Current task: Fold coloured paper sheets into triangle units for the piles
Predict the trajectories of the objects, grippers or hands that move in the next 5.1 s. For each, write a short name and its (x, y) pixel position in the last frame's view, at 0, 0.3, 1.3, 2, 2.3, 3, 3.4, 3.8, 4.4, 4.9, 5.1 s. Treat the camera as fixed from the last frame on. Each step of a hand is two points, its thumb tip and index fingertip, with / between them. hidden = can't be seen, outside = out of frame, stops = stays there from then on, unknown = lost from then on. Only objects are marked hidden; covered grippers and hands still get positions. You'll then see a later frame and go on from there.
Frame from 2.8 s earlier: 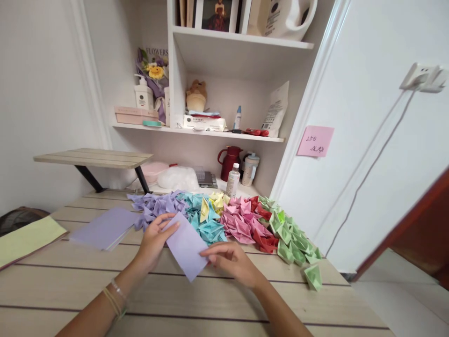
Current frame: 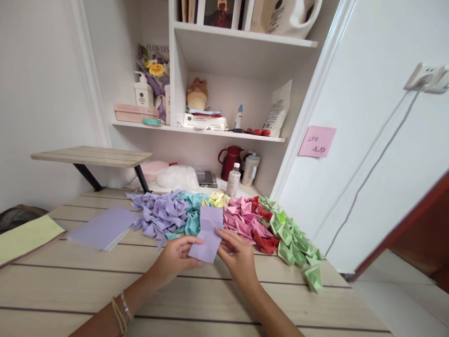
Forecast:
purple folded paper: (208, 234) (209, 229) (203, 235) (205, 239) (204, 246) (202, 253) (206, 263) (206, 255) (207, 255) (205, 256) (204, 251)
left hand: (201, 265)/(202, 243) (191, 241)/(197, 241) (195, 244)/(197, 241) (202, 254)/(198, 228) (201, 249)/(200, 237) (204, 262)/(202, 243) (206, 270)/(203, 247) (203, 255)/(203, 241) (195, 253)/(202, 246) (200, 260)/(202, 248) (198, 262)/(201, 244)
right hand: (218, 247)/(215, 232) (214, 251)/(213, 238) (214, 249)/(211, 247) (211, 249)/(214, 240) (214, 245)/(211, 249) (210, 247)/(207, 239) (203, 258)/(202, 242) (213, 253)/(207, 233) (211, 251)/(215, 243) (213, 256)/(211, 245) (214, 250)/(212, 252)

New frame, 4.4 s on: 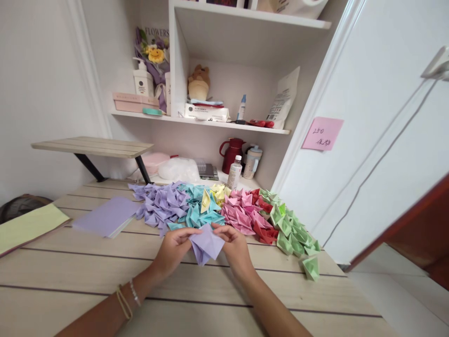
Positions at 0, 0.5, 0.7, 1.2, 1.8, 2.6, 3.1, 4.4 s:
purple folded paper: (207, 243) (205, 244) (204, 239) (205, 241) (205, 236) (203, 246) (200, 225) (203, 242)
left hand: (195, 241)/(202, 235) (200, 248)/(202, 237) (198, 249)/(201, 233) (196, 235)/(198, 232) (201, 240)/(206, 234) (197, 234)/(196, 228) (196, 228)/(192, 226) (203, 242)/(203, 236)
right hand: (211, 239)/(214, 232) (213, 244)/(211, 234) (214, 239)/(211, 240) (214, 233)/(215, 233) (215, 242)/(210, 232) (206, 244)/(208, 237) (213, 234)/(215, 221) (212, 236)/(215, 225)

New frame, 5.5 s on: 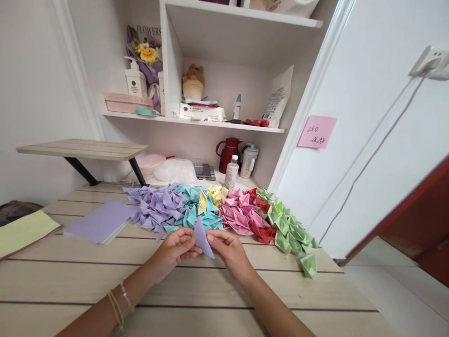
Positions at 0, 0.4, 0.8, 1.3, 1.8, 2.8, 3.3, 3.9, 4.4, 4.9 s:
purple folded paper: (201, 238) (203, 240) (205, 244) (207, 249) (208, 247) (204, 244) (205, 246) (207, 246) (205, 243) (202, 243)
left hand: (198, 241)/(197, 238) (199, 242)/(197, 239) (200, 243)/(199, 240) (199, 239)/(202, 234) (203, 252)/(204, 237) (200, 246)/(197, 248) (200, 249)/(197, 250) (199, 247)/(193, 245) (199, 244)/(199, 238) (194, 240)/(194, 242)
right hand: (209, 239)/(203, 235) (209, 238)/(203, 238) (210, 245)/(203, 239) (209, 245)/(205, 241) (207, 247)/(204, 247) (208, 239)/(199, 242) (205, 245)/(200, 237) (207, 244)/(202, 247) (210, 243)/(204, 231) (211, 244)/(206, 238)

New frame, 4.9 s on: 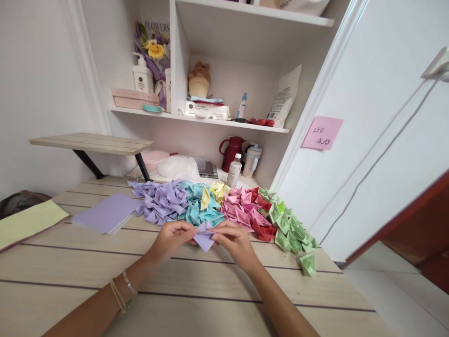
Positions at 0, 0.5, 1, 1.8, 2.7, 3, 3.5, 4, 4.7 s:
right hand: (213, 238)/(208, 232) (212, 235)/(210, 230) (211, 238)/(205, 232) (209, 238)/(205, 232) (209, 242)/(203, 232) (205, 243)/(201, 240) (209, 237)/(206, 234) (212, 243)/(206, 239) (209, 240)/(206, 242)

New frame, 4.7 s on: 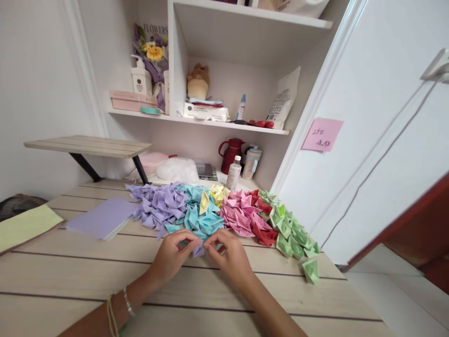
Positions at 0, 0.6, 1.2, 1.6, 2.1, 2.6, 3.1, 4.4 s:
purple folded paper: (199, 248) (200, 245) (197, 243) (205, 244) (199, 238) (202, 249) stops
left hand: (200, 241)/(201, 248) (197, 238)/(196, 233) (193, 242)/(200, 233) (204, 251)/(207, 235) (200, 243)/(196, 233) (201, 260)/(197, 255) (201, 256)/(203, 248) (204, 258)/(206, 252)
right hand: (208, 246)/(205, 248) (210, 243)/(205, 244) (205, 249)/(199, 246) (211, 244)/(207, 238) (207, 245)/(203, 233) (203, 248)/(204, 244) (206, 247)/(204, 240) (210, 255)/(205, 256)

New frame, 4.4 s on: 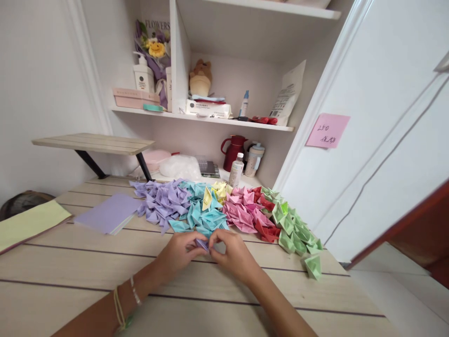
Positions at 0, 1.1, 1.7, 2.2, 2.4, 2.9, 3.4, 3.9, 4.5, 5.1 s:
purple folded paper: (202, 245) (203, 230) (191, 199) (172, 212) (161, 219) (139, 234) stops
yellow paper sheet: (32, 224) (32, 224) (32, 224) (32, 224) (20, 229) (26, 232) (192, 211) (201, 235) (188, 243) (201, 235)
left hand: (207, 252)/(209, 246) (199, 232)/(198, 222) (186, 223)/(195, 225) unknown
right hand: (212, 250)/(208, 250) (215, 235)/(213, 231) (198, 208)/(195, 207) (72, 219)/(77, 210) outside (14, 231)/(23, 231) (201, 203)/(205, 206) (224, 230)/(220, 231) (212, 257)/(197, 247) (212, 249)/(197, 238)

